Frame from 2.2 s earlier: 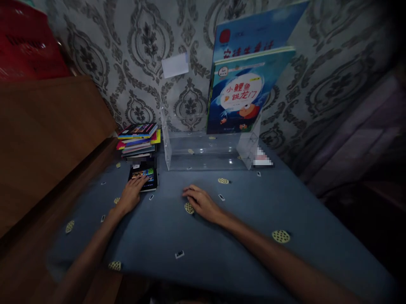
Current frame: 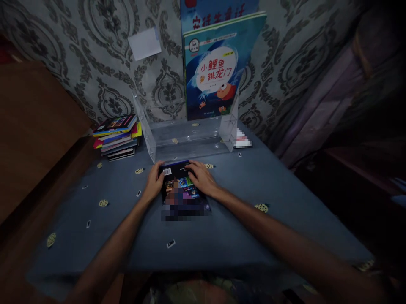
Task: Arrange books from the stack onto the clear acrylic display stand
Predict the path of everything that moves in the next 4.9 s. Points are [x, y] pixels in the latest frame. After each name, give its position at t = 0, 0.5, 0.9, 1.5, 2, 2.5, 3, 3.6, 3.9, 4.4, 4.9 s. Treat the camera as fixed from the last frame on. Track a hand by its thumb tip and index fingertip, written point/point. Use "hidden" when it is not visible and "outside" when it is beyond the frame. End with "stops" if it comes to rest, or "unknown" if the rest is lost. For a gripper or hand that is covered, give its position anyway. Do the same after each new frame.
right hand: [189, 172]/[183, 167] [189, 171]/[185, 163] [196, 166]/[188, 160] [196, 166]/[188, 161] [197, 166]/[188, 161] [197, 166]/[188, 160] [199, 164]/[191, 156] [198, 164]/[190, 158] [198, 165]/[190, 159] [197, 166]/[188, 160] [195, 166]/[188, 160]

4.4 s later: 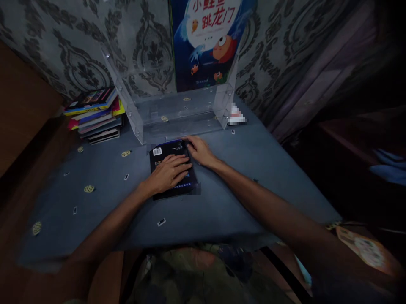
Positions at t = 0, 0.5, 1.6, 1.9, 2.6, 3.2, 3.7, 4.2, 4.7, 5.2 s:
left hand: [186, 173]/[193, 167] [191, 196]/[201, 191] [171, 157]/[178, 153] [171, 158]/[178, 154] [171, 167]/[177, 163] [155, 212]/[160, 206] [153, 210]/[159, 205] [155, 205]/[161, 195] [152, 195]/[157, 187] [154, 188]/[158, 179]
right hand: [188, 145]/[179, 139] [186, 146]/[178, 140] [192, 202]/[184, 184] [154, 228]/[151, 203] [195, 216]/[183, 197] [180, 211]/[166, 202] [160, 208]/[147, 201] [151, 192]/[148, 195] [151, 184]/[146, 184] [154, 178]/[146, 173]

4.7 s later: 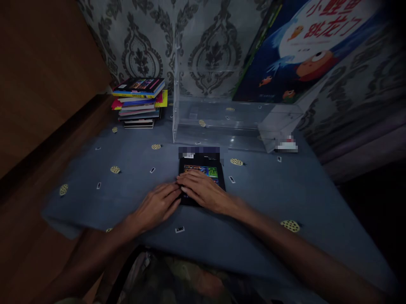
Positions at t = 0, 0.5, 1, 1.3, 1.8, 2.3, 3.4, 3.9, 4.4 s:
dark blue paperback book: [200, 176] [201, 175] [201, 176] [202, 174] [201, 174] [202, 176] [202, 248] [221, 178] [203, 173]
left hand: [179, 199]/[185, 192] [181, 192]/[187, 184] [183, 179]/[188, 172] [184, 167]/[189, 164] [184, 159]/[188, 153] [183, 162]/[188, 156] [183, 209]/[192, 199] [184, 176]/[191, 169] [183, 165]/[183, 162]
right hand: [182, 187]/[174, 184] [183, 181]/[174, 173] [188, 169]/[178, 161] [188, 161]/[180, 153] [208, 159]/[203, 149] [215, 164]/[211, 154] [228, 263]/[216, 244] [249, 184]/[238, 193] [221, 161]/[222, 159]

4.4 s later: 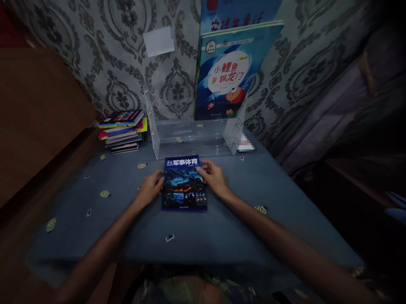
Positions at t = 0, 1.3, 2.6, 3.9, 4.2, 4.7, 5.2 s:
left hand: [166, 177]/[167, 175] [167, 169]/[172, 164] [192, 172]/[197, 165] [197, 174]/[198, 165] [197, 173]/[199, 167] [198, 179]/[202, 173] [199, 182]/[205, 178]
right hand: [195, 168]/[197, 166] [185, 173]/[180, 165] [200, 162]/[192, 156] [202, 165]/[193, 159] [202, 166]/[192, 159] [201, 166]/[191, 161] [205, 171]/[194, 166]

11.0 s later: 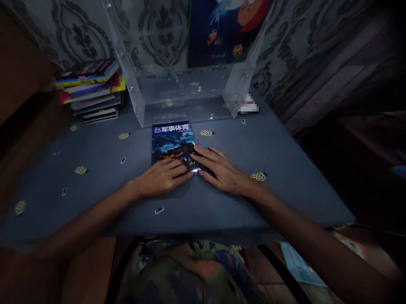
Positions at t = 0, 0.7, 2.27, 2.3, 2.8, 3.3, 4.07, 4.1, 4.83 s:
dark blue paperback book: [174, 149] [175, 148] [182, 153] [182, 153] [179, 154] [181, 155] [165, 125] [163, 128] [178, 153]
left hand: [183, 177]/[192, 176] [152, 184]/[162, 178] [153, 184]/[159, 180] [153, 183]/[159, 181] [172, 147]/[170, 133] [170, 123]/[172, 129] [148, 106]/[165, 120] [150, 112]/[166, 125] [180, 146]/[181, 150]
right hand: [199, 171]/[188, 155] [193, 182]/[177, 176] [185, 144]/[184, 132] [186, 144]/[186, 132] [190, 158]/[187, 143] [188, 154]/[191, 137] [217, 125]/[198, 121] [216, 128]/[198, 122] [206, 155]/[199, 141]

